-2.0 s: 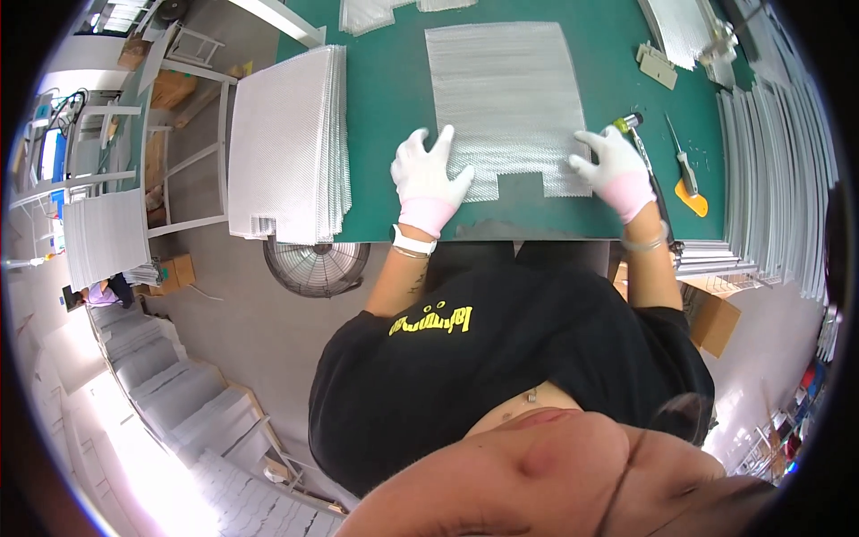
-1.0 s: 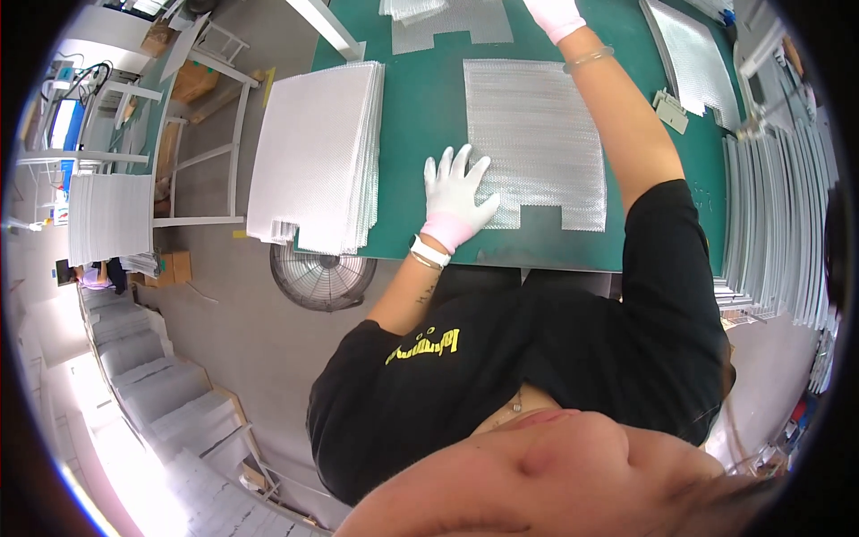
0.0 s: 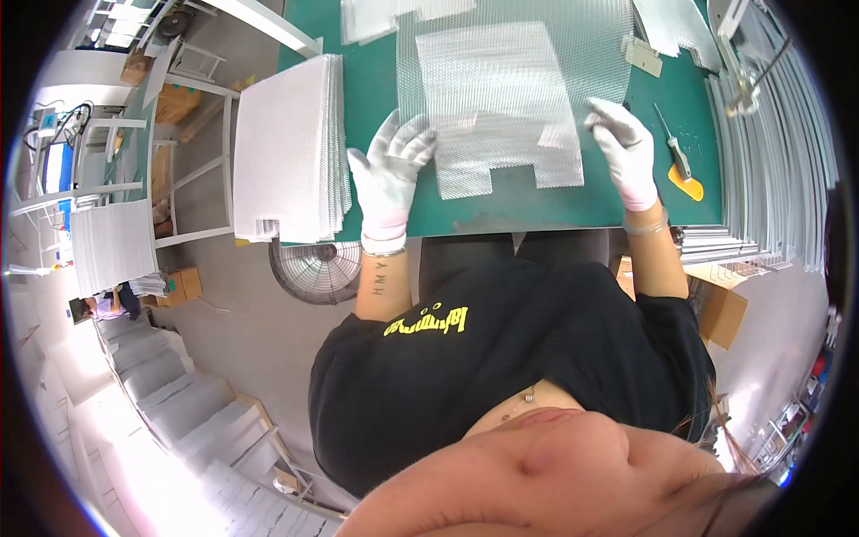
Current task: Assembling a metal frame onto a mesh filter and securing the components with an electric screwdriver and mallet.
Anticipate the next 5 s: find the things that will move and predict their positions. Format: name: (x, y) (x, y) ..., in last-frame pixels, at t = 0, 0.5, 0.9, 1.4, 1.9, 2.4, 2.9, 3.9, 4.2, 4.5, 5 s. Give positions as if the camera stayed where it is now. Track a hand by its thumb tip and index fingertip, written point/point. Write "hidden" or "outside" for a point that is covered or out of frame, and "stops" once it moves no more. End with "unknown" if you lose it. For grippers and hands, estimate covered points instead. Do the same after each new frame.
stack of notched metal mesh sheets: (499, 107) (499, 107) (494, 109) (493, 104) (503, 109) (505, 152) (515, 160) stops
single notched mesh sheet: (517, 67) (501, 99) (494, 106) (492, 103) hidden hidden hidden hidden hidden hidden hidden
single notched coarse mesh sheet: (675, 24) (675, 24) (675, 24) (675, 24) (675, 24) (685, 44) (689, 45) (724, 68) (654, 129) (579, 198) (510, 181)
left hand: (377, 147)/(397, 110) (460, 171)/(433, 149) (462, 174)/(434, 155) (462, 173)/(432, 152) (461, 184)/(472, 153) (494, 263)/(498, 242) (484, 255)/(494, 254) (498, 208)/(533, 203) (534, 144)/(532, 102) (468, 195)/(453, 151) (472, 196)/(434, 156)
right hand: (592, 125)/(586, 98) (575, 162)/(576, 138) (563, 160)/(566, 134) (561, 159)/(565, 133) (644, 63)/(637, 41) (644, 62)/(643, 46) (637, 35)/(658, 33) (668, 31)/(704, 25) (548, 176)/(593, 116) (611, 186)/(651, 129) (564, 181)/(585, 137)

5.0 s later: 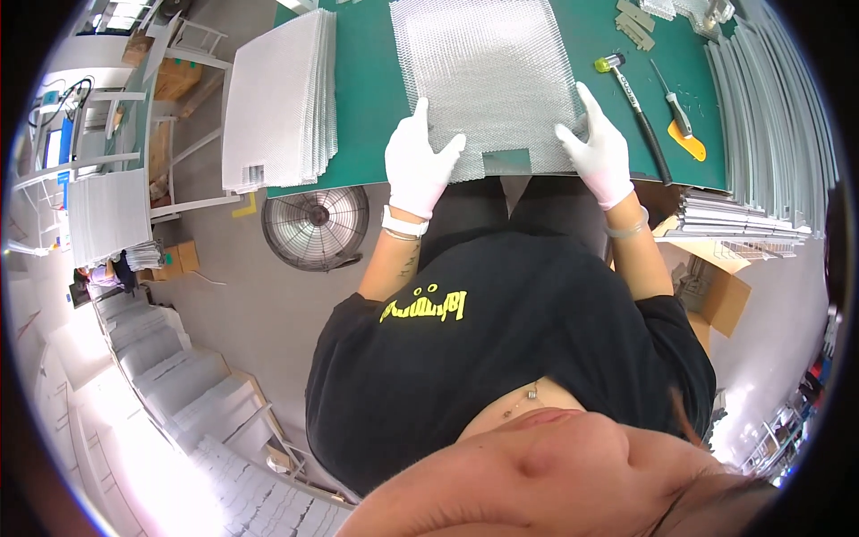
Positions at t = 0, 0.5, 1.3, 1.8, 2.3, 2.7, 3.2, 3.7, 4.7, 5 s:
stack of notched metal mesh sheets: (489, 91) (489, 84) (512, 89) (516, 90) (501, 93) (497, 112) stops
single notched coarse mesh sheet: (486, 81) (489, 82) (515, 90) (526, 93) hidden hidden hidden hidden hidden hidden
grey-green plastic latch piece: (635, 32) (635, 32) (635, 32) (635, 32) (579, 131) (519, 222) (517, 196) (511, 196) (500, 201) (505, 194)
left hand: (463, 141)/(424, 100) (465, 142)/(429, 104) (455, 137)/(430, 91) (459, 136)/(443, 90) (459, 164)/(476, 162) (471, 179)/(484, 184) (470, 186)/(485, 186) (478, 187)/(491, 192) (486, 195)/(502, 196) (495, 233)/(502, 228)
right hand: (559, 129)/(581, 86) (557, 131)/(568, 101) (566, 138)/(576, 112) (669, 91)/(675, 76) (649, 31)/(648, 25) (523, 228)/(513, 214) (523, 197)/(507, 193) (514, 201)/(503, 199) (536, 184)/(528, 194) (520, 197)/(509, 196)

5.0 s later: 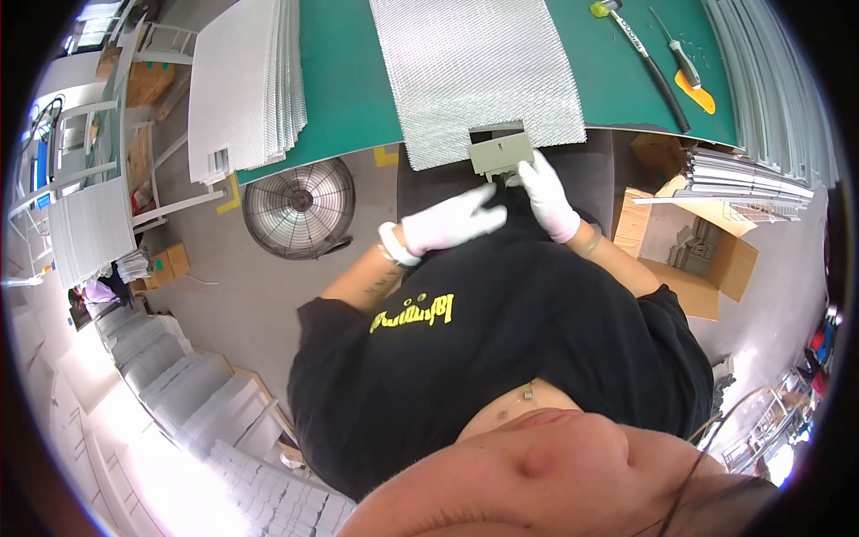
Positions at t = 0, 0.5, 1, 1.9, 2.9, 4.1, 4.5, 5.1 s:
stack of notched metal mesh sheets: (478, 67) (505, 88) (505, 90) (485, 35) (485, 35) (484, 48) outside outside
grey-green plastic latch piece: (501, 154) (555, 173) (556, 173) (504, 98) (504, 98) (459, 124) (469, 47) (486, 39)
bendable metal frame strip: hidden hidden hidden (645, 191) (556, 274) (590, 203) (579, 192) (586, 199)
left hand: (492, 200)/(499, 195) (555, 146)/(559, 92) (557, 148)/(556, 98) (564, 216)/(573, 184) (332, 101)/(402, 102) (515, 134)/(537, 133) (534, 40)/(547, 35) (572, 58)/(575, 51)
right hand: (517, 158)/(504, 159) (577, 158)/(556, 149) (572, 151)/(559, 146) (642, 186)/(632, 180) (739, 48)/(706, 25) (569, 101)/(578, 74) (583, 123)/(578, 89) (591, 127)/(583, 92)

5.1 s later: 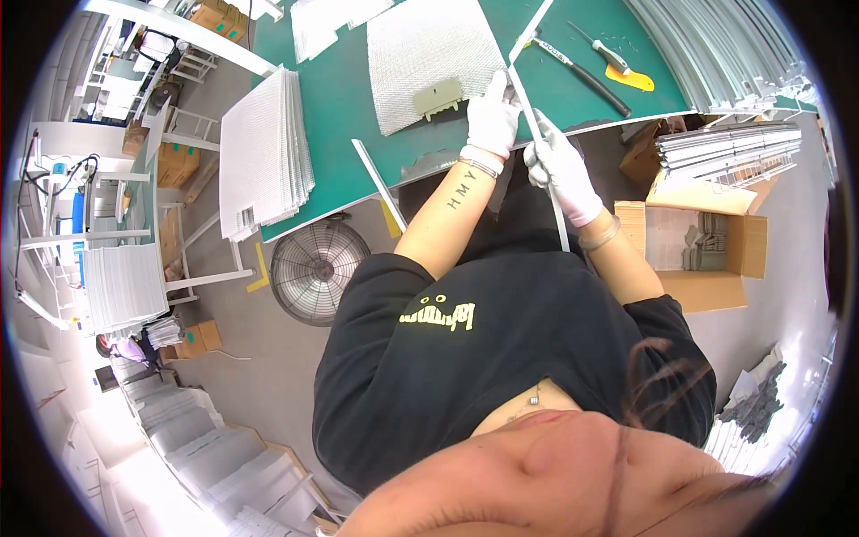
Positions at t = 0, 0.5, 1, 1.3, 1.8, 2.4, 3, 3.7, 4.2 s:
stack of notched metal mesh sheets: (434, 58) (423, 61) (421, 62) (425, 59) (423, 63) (419, 70) (439, 44) (222, 53) outside
grey-green plastic latch piece: (438, 97) (428, 101) (427, 101) (428, 94) (430, 101) (442, 104) (466, 101) (335, 153) (371, 21)
bendable metal frame strip: (556, 208) (550, 209) (547, 212) (552, 216) (551, 217) (565, 186) (573, 191) (426, 209) (420, 141)
left hand: (514, 91)/(516, 85) (512, 89)/(511, 80) (511, 90)/(501, 81) (488, 73)/(500, 69) (497, 79)/(508, 80) (369, 135)/(367, 121) (385, 131)/(353, 105) (242, 220)/(239, 199) (299, 77)/(287, 80)
right hand: (536, 141)/(529, 116) (527, 147)/(527, 118) (523, 150)/(524, 119) (526, 154)/(531, 118) (521, 134)/(517, 106) (504, 80)/(509, 84) (547, 79)/(546, 79) (448, 68)/(429, 61) outside

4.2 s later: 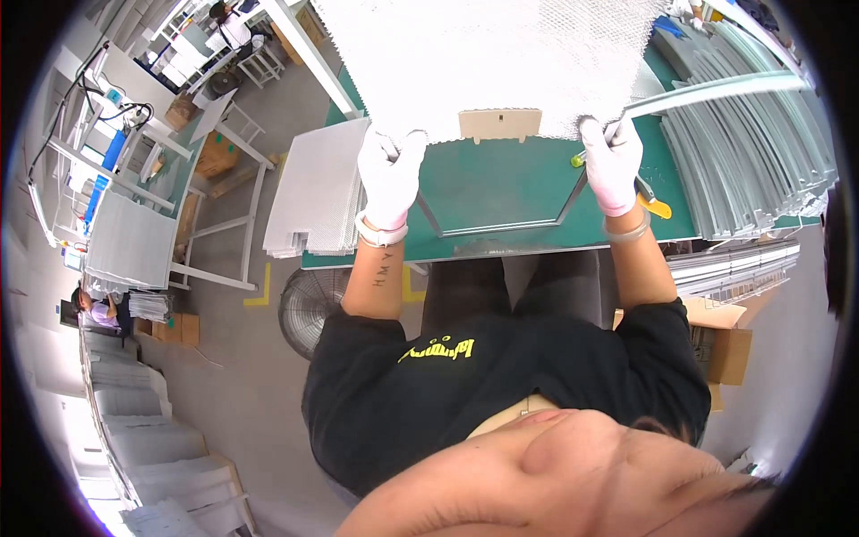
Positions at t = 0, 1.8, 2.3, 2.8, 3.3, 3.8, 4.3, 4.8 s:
stack of notched metal mesh sheets: (494, 47) (514, 227) (518, 310) (515, 316) (508, 309) (520, 168) (518, 296) (508, 274)
grey-green plastic latch piece: (499, 124) hidden (498, 230) hidden hidden hidden (501, 219) (495, 215)
bendable metal frame strip: (499, 228) (499, 202) (496, 221) (541, 217) (538, 210) (520, 173) (501, 212) (492, 213)
left hand: (420, 138)/(410, 136) (432, 243)/(434, 230) (440, 252)/(455, 243) (517, 247)/(532, 237) (528, 225)/(538, 226) (423, 198)/(420, 185) (445, 264)/(455, 244) (437, 240)/(438, 231)
right hand: (582, 119)/(591, 129) (627, 196)/(625, 208) (628, 342)/(627, 316) (632, 344)/(632, 320) (624, 324)/(631, 302) (618, 158)/(602, 147) (638, 285)/(622, 255) (640, 231)/(626, 229)

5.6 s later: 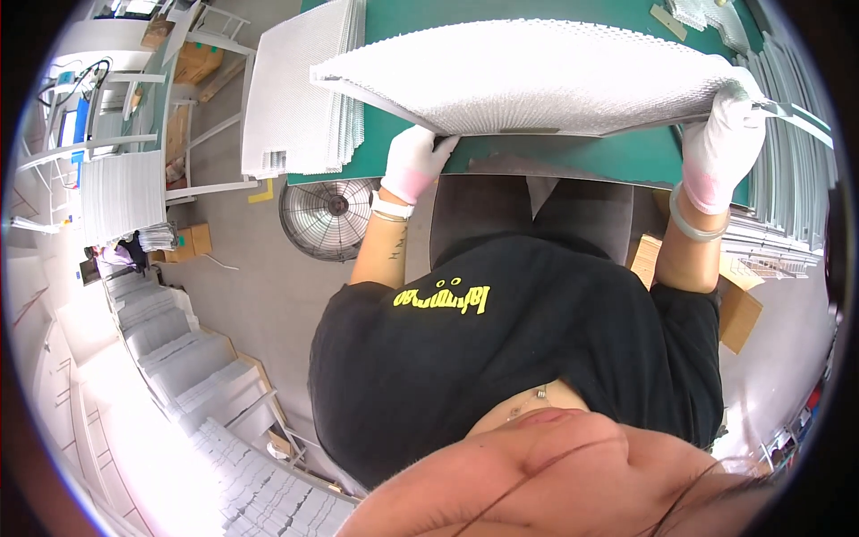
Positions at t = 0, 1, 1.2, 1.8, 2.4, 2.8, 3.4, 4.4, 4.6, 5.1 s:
stack of notched metal mesh sheets: (537, 78) (536, 80) (538, 79) (535, 81) (528, 93) (543, 64) (536, 82) (504, 58) (499, 60) (506, 64)
grey-green plastic latch piece: (529, 130) (526, 133) (529, 129) (527, 129) (513, 120) (520, 122) (518, 139) (497, 141) (494, 141) (504, 140)
bendable metal frame strip: (523, 134) (523, 137) (526, 133) (525, 134) (510, 122) (520, 128) (516, 146) (496, 150) (492, 150) (501, 149)
left hand: (461, 139)/(446, 130) (437, 96)/(432, 67) (457, 135)/(447, 117) (460, 126)/(448, 117) (399, 85)/(408, 65) (395, 47)/(408, 26) (410, 40)/outside (370, 9)/outside stops
right hand: (716, 72)/(709, 59) (725, 108)/(717, 85) (717, 104)/(714, 80) (713, 127)/(714, 105) (731, 156)/(703, 114) unknown

